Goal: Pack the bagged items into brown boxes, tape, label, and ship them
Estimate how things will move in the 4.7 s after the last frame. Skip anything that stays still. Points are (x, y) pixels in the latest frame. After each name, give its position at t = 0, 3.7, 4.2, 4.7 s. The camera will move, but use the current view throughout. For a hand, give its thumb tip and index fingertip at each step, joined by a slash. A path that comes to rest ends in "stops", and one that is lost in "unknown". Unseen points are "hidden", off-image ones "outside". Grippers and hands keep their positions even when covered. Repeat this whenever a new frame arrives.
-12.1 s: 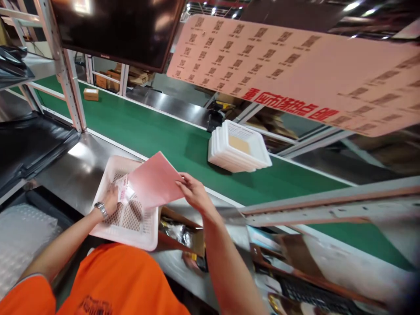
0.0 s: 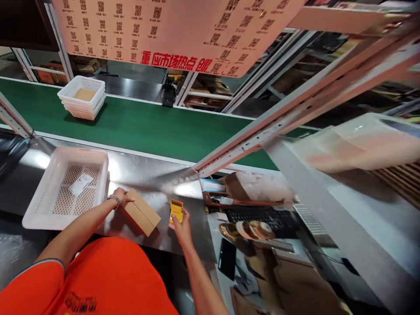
brown cardboard box: (140, 213) (147, 210) (136, 208) (133, 203)
left hand: (133, 199)/(129, 197) (136, 190)/(130, 202) (82, 186)/(80, 182) unknown
right hand: (171, 213)/(174, 208) (160, 213)/(159, 225) (140, 219)/(136, 228) (125, 227)/(124, 236)

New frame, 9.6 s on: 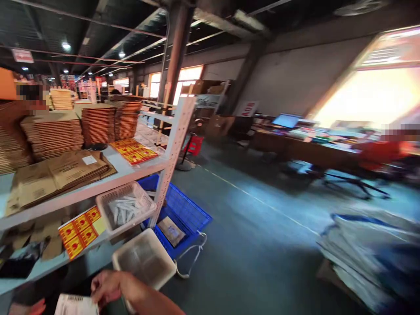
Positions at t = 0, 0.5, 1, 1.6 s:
white shipping label: (76, 306) outside hidden hidden
right hand: (91, 305)/(94, 289) outside outside outside

